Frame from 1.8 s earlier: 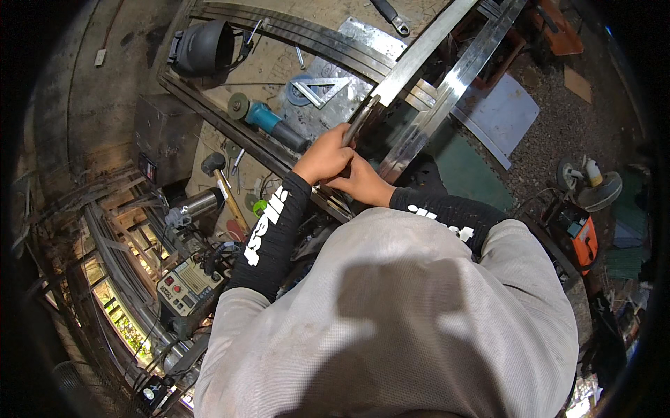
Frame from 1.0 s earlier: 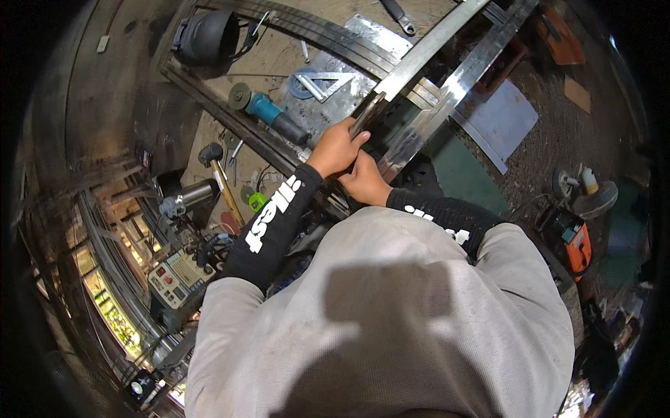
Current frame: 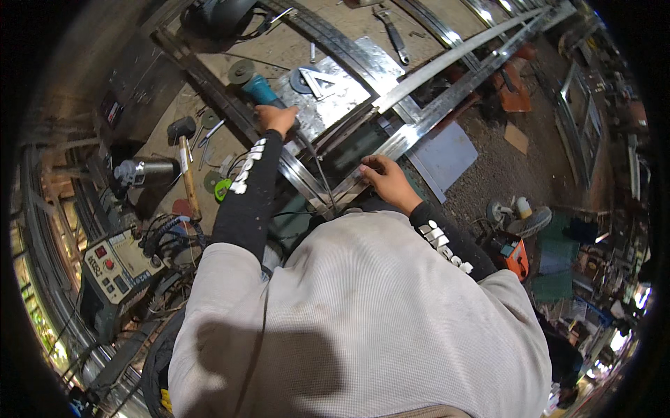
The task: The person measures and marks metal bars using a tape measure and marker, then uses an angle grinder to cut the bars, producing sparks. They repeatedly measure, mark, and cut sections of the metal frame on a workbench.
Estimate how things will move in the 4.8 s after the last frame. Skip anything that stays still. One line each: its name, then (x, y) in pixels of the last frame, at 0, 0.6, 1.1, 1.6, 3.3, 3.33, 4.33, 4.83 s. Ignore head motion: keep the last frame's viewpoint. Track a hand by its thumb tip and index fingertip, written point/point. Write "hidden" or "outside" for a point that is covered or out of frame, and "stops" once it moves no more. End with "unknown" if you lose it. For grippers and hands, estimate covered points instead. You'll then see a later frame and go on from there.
teal angle grinder: (264, 95) (403, 111) (447, 118) (428, 137) (432, 136) (432, 136) (423, 127) (423, 125)
steel locking pliers: (343, 130) (343, 130) (359, 120) (353, 127) stops
left hand: (291, 106)/(264, 108) (398, 158)/(382, 123) (372, 120)/(359, 111) (356, 136)/(352, 129) stops
right hand: (361, 167)/(364, 161) (425, 102)/(390, 109) (463, 100)/(437, 111) (426, 119)/(424, 130) (425, 117)/(425, 131) (425, 116)/(425, 131) (419, 107)/(417, 123) (418, 107)/(418, 124)

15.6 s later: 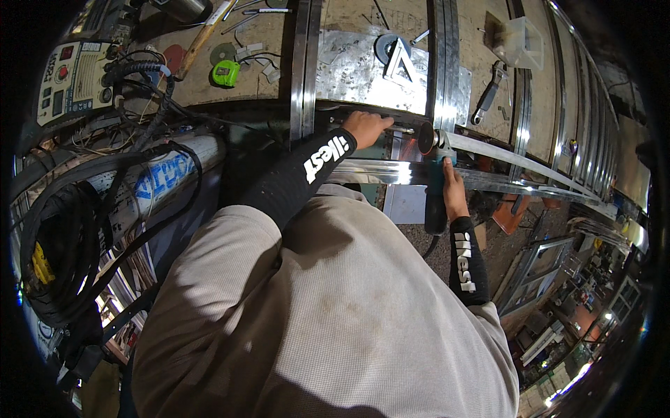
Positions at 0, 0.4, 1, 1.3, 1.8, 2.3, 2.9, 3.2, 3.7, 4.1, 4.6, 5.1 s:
teal angle grinder: (437, 176) (435, 175) (436, 177) (435, 175) (460, 183) (437, 153) (426, 149) (423, 167) (397, 159) (354, 63) (354, 47) (351, 31)
steel locking pliers: (390, 127) (390, 128) (391, 128) (387, 131) (376, 120) (349, 139) (346, 147) (334, 154) (298, 143) (237, 146) (212, 132) (250, 104)
long flat steel bar: (520, 161) (520, 160) (520, 161) (535, 170) stops
small steel piece: hidden hidden hidden hidden hidden hidden hidden (369, 92) (313, 88) (250, 92) (220, 80) hidden
left hand: (381, 130)/(384, 123) (380, 131)/(386, 124) (382, 132)/(388, 124) (381, 136)/(387, 127) (377, 123)/(375, 116) (354, 135)/(355, 134) (347, 140)/(352, 138) (336, 143)/(354, 141) (293, 134)/(310, 131) (236, 167)/(243, 135) (209, 145)/(215, 120) (248, 105)/(252, 118)
right hand: (448, 158)/(441, 168) (447, 159)/(439, 171) (447, 162)/(446, 167) (447, 161)/(443, 165) (450, 182)/(455, 171) (416, 176)/(447, 150) (407, 172)/(438, 149) (403, 176)/(422, 164) (406, 148)/(392, 145) (359, 53)/(345, 62) (346, 75)/(355, 70) (335, 66)/(354, 62)

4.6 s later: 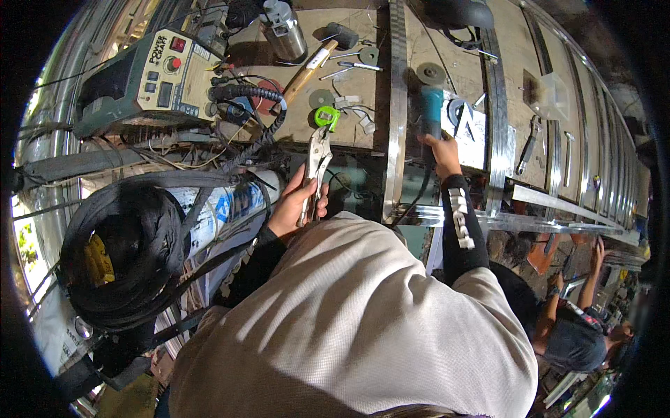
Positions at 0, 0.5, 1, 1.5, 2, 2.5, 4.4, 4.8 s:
steel locking pliers: (316, 170) (344, 150) (351, 155) (350, 157) (355, 153) (377, 149) (311, 260) (310, 209)
left hand: (315, 182)/(318, 160) (343, 151)/(345, 163) (342, 166)/(350, 164) (346, 182)/(353, 181) (350, 181)/(353, 176) (342, 158)/(335, 139) (324, 272)/(323, 273) (320, 228)/(305, 217)
right hand: (423, 133)/(427, 128) (417, 125)/(430, 123) (347, 163)/(353, 170) (347, 166)/(347, 173) (350, 163)/(347, 168) (372, 174)/(374, 179) (368, 107)/(364, 98) (363, 69)/(366, 65)

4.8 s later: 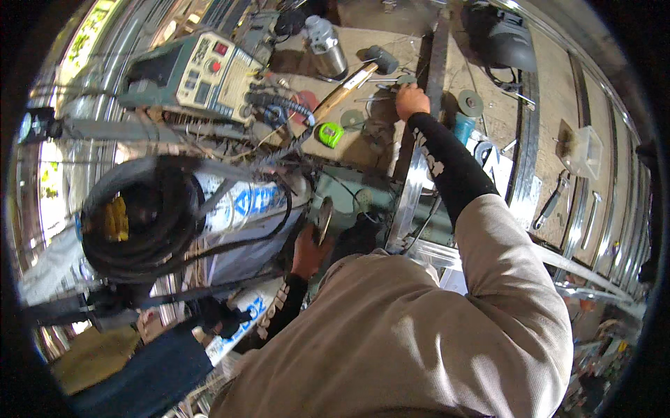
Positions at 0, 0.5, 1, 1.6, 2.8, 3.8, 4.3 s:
steel locking pliers: (323, 220) (355, 108) (347, 116) stops
green tape measure: (331, 134) (338, 132) (345, 131) (337, 140) (512, 303) (565, 276) (554, 270)
marker pen: (389, 87) (415, 105) (472, 151) (419, 194) (500, 281) (549, 264) (538, 257)
left hand: (328, 241)/(318, 227) (348, 126)/(345, 103) (339, 138)/(333, 115) (333, 144)/(318, 121) (473, 255)/(477, 259) (516, 232)/(515, 226) (500, 223)/(501, 218)
right hand: (400, 95)/(405, 92) (412, 121)/(418, 116) (461, 164)/(468, 160) (412, 208)/(421, 199) (468, 288)/(486, 258) (541, 261)/(546, 247) (530, 255)/(535, 241)

